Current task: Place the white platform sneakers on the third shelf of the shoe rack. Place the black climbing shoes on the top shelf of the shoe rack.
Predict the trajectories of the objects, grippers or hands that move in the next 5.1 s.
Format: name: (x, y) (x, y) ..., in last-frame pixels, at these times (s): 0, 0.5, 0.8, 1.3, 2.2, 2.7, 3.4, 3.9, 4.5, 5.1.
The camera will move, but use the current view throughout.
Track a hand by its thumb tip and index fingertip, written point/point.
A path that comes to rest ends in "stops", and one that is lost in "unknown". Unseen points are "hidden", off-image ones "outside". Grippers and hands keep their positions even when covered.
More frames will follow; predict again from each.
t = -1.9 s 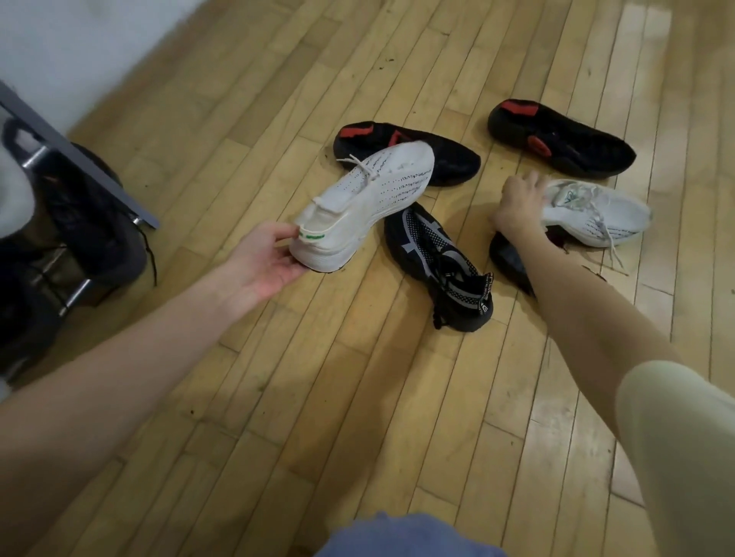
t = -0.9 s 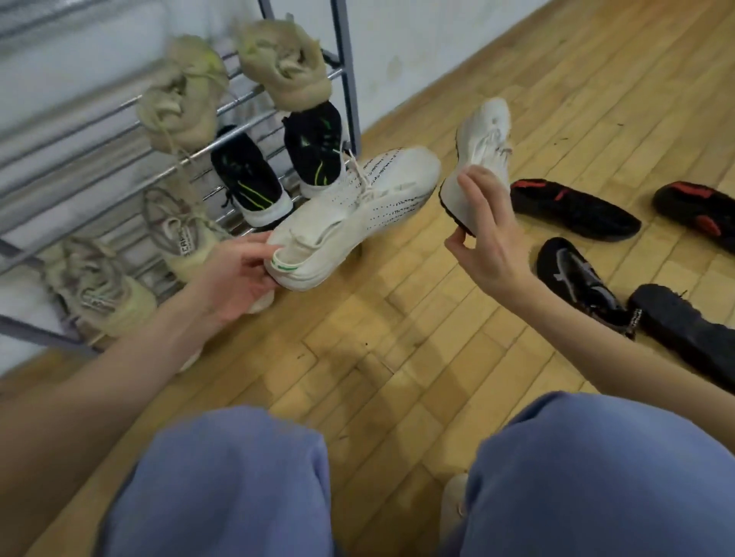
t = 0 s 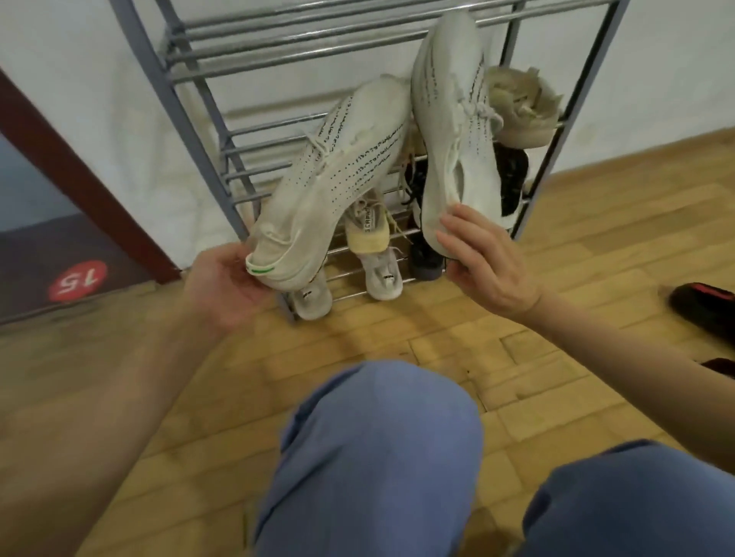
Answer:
white knit sneaker with green heel tab: (331, 181) (265, 179) (275, 157) (265, 156) hidden hidden hidden hidden hidden hidden
white knit sneaker with green heel tab: (457, 132) (339, 149) (325, 117) (321, 121) hidden hidden hidden hidden hidden hidden
black and grey climbing shoe: outside outside outside outside outside outside (680, 439) (676, 439) (647, 419) (562, 330)
left hand: (259, 258)/(269, 249) (227, 233)/(243, 217) (255, 180)/(241, 184) (239, 165)/(235, 186) (525, 318)/(531, 317) (604, 376)/(610, 375) (621, 428)/(611, 418) (687, 491)/(649, 460) (622, 427)/(606, 416) (536, 344)/(527, 329)
right hand: (447, 252)/(439, 218) (364, 239)/(347, 201) (365, 190)/(329, 151) (362, 190)/(326, 151) (638, 405)/(642, 368) (721, 465)/outside outside outside outside (687, 404)/outside

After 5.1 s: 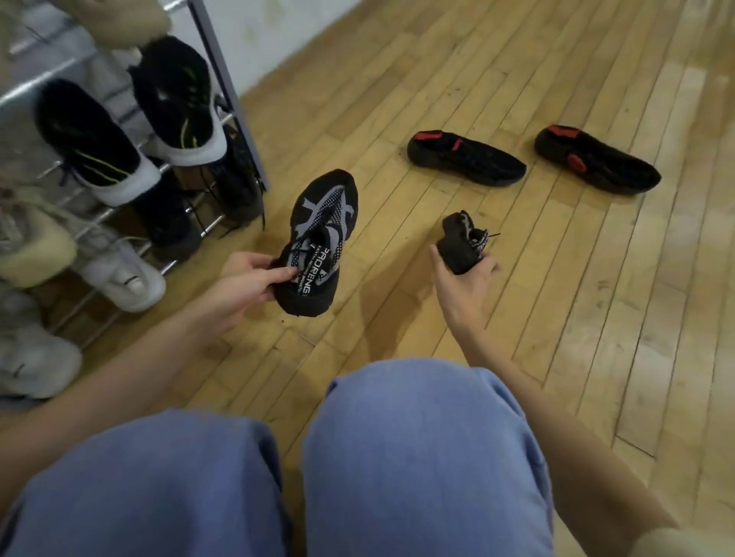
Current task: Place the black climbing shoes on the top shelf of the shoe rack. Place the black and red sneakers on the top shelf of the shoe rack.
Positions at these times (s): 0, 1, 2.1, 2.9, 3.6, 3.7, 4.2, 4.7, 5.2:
black and grey climbing shoe: (317, 241) outside outside outside hidden hidden hidden hidden hidden
black and grey climbing shoe: (462, 241) outside outside outside hidden hidden hidden hidden hidden
black sneaker with red tabs: (466, 157) (466, 157) (466, 157) (466, 157) (466, 157) (464, 156) (472, 174) (489, 151) (458, 157)
left hand: (297, 272)/(287, 259) outside outside (267, 110)/(268, 72) (398, 173)/(396, 165) (399, 176)/(396, 169) (428, 156)/(411, 172) (462, 160)/(451, 170) (439, 170)/(437, 175)
right hand: (431, 247)/(469, 252) outside outside (387, 203)/(398, 154) (461, 176)/(486, 132) (462, 175)/(488, 130) (481, 185)/(487, 138) (515, 161)/(537, 113) (535, 154)/(554, 131)

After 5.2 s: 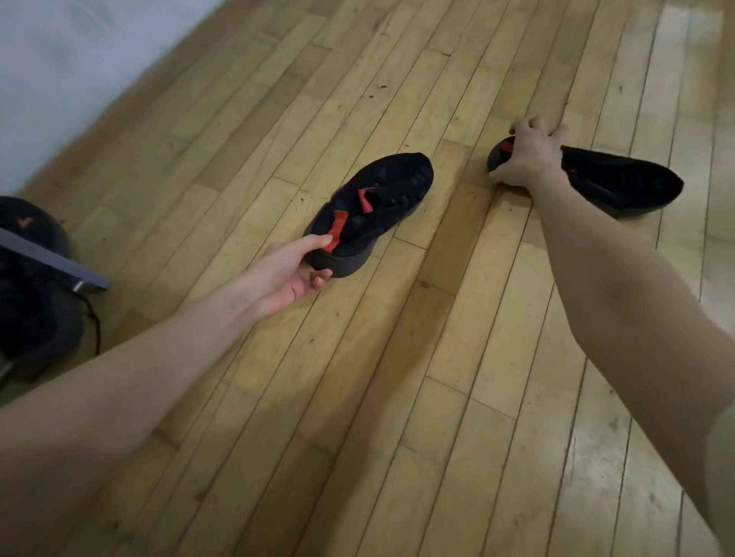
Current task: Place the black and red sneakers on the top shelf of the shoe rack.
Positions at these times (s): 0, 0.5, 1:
black sneaker with red tabs: (367, 212) (337, 279) (271, 374)
black sneaker with red tabs: (588, 178) (519, 230) (488, 267)
left hand: (335, 243)/(337, 248) (310, 318)/(313, 317) (228, 429)/(247, 418)
right hand: (495, 175)/(519, 136) (471, 263)/(469, 249) (428, 307)/(480, 264)

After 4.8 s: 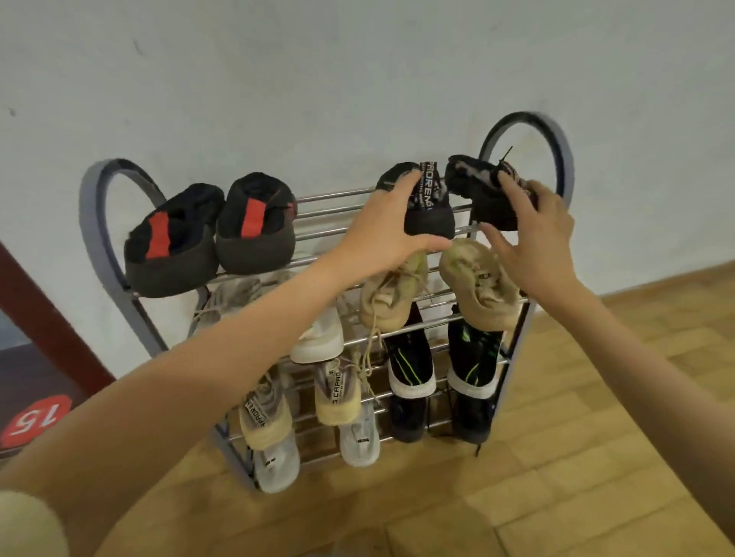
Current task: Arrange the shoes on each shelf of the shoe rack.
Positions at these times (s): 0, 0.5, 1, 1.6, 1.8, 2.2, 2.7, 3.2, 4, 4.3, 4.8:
black and grey climbing shoe: (419, 198) (419, 201) (446, 189) stops
black and grey climbing shoe: (491, 189) (493, 184) (500, 185) (510, 180) stops
tan knit sneaker: (392, 293) (392, 293) (392, 293) (392, 293) (392, 293) (399, 283) (407, 279) (446, 276) (493, 275) stops
tan knit sneaker: (480, 284) (480, 284) (480, 284) (480, 284) (479, 282) (481, 277) (504, 274) (555, 330) (619, 390) (572, 409) (462, 304)
left hand: (454, 241)/(420, 170) (441, 227)/(420, 199) (497, 202)/(470, 191) (409, 245)/(406, 228) (392, 314)/(391, 290) (378, 321)/(381, 284) (427, 315)/(410, 302) (468, 305)/(456, 296) (518, 304)/(504, 292) (435, 302)/(431, 291) (395, 305)/(394, 290)
right hand: (483, 222)/(506, 174) (504, 214)/(516, 176) (525, 209)/(525, 175) (495, 306)/(512, 269) (469, 321)/(498, 284) (474, 312)/(492, 282) (504, 321)/(521, 287) (566, 394)/(578, 358) (639, 460)/(649, 418) (611, 470)/(614, 419) (472, 360)/(490, 326)

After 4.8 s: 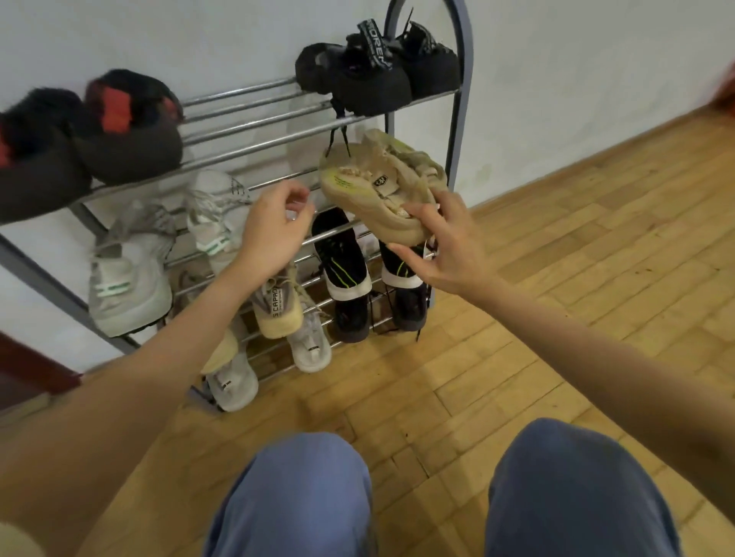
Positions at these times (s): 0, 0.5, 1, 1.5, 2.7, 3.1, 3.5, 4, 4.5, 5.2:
white knit sneaker with green heel tab: (132, 270) (132, 270) (132, 270) (132, 270) (137, 258) (131, 245) (128, 245) (129, 246) (131, 258) (131, 258)
white knit sneaker with green heel tab: (218, 218) (218, 218) (218, 218) (218, 218) (219, 221) (222, 219) (195, 227) (187, 227) (195, 238) (195, 238)
tan knit sneaker: (413, 158) (413, 158) (410, 163) (408, 161) (428, 170) stops
tan knit sneaker: (379, 193) (357, 178) (361, 176) (365, 175) stops
cream and grey sneaker with lettered tab: (218, 350) (218, 350) (218, 350) (218, 350) (218, 350) (218, 350) (218, 350) (218, 350) (218, 350) (178, 342)
cream and grey sneaker with lettered tab: (277, 304) (277, 304) (277, 304) (277, 304) (277, 304) (277, 304) (277, 304) (277, 304) (277, 304) (262, 295)
left hand: (313, 203)/(310, 189) (315, 206)/(310, 188) (388, 213)/(360, 180) (395, 207)/(371, 186) (145, 323)/(127, 268) (144, 307)/(129, 249) (133, 305)/(124, 250) (138, 312)/(125, 248) (196, 369)/(188, 344) (209, 357)/(198, 334)
right hand: (393, 244)/(407, 211) (379, 211)/(384, 185) (429, 196)/(426, 169) (426, 198)/(425, 171) (210, 275)/(224, 247) (207, 270)/(224, 235) (182, 275)/(198, 247) (171, 258)/(188, 236) (270, 343)/(267, 309) (254, 329)/(263, 290)

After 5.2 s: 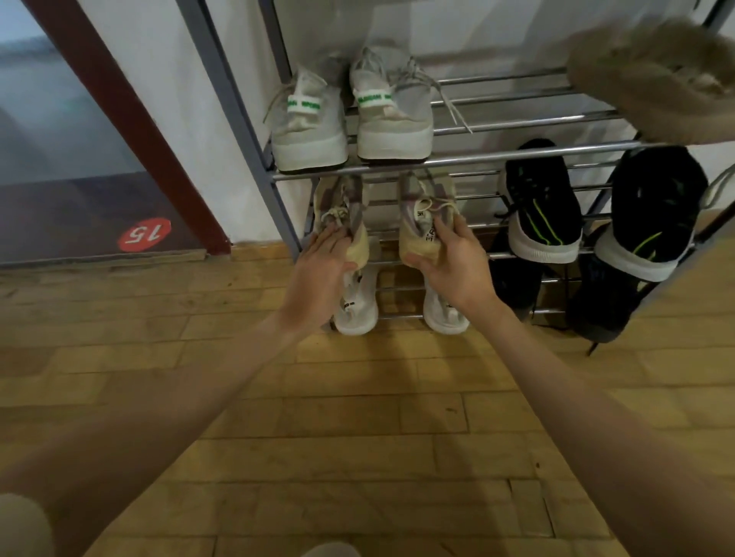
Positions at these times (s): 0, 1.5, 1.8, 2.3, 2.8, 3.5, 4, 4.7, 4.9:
cream and grey sneaker with lettered tab: (427, 218) (398, 217) stops
black sneaker with green stripes and white sole: (542, 203) (546, 202) (541, 201) (538, 201) (545, 201) (568, 194) (569, 204) stops
black sneaker with green stripes and white sole: (652, 212) (669, 213) (671, 217) (667, 201) (666, 200) (667, 199) (674, 225) stops
dark lace-up shoe with grey sole: (603, 304) (603, 304) (603, 304) (603, 304) (603, 304) (603, 304) (603, 304) (614, 283) (607, 290)
left hand: (348, 266)/(346, 237) (578, 279)/(565, 198) (563, 267)/(556, 211) (563, 268)/(559, 221) (579, 260)/(579, 231) (617, 249)/(614, 226) (568, 298)/(569, 271) (517, 312)/(506, 292) (518, 319)/(507, 308)
right hand: (406, 254)/(431, 212) (611, 249)/(700, 223) (639, 257)/(649, 236) (669, 239)/(674, 211) (672, 240)/(687, 221) (678, 237)/(689, 224) (666, 298)/(680, 290) (572, 314)/(623, 306) (581, 335)/(630, 313)

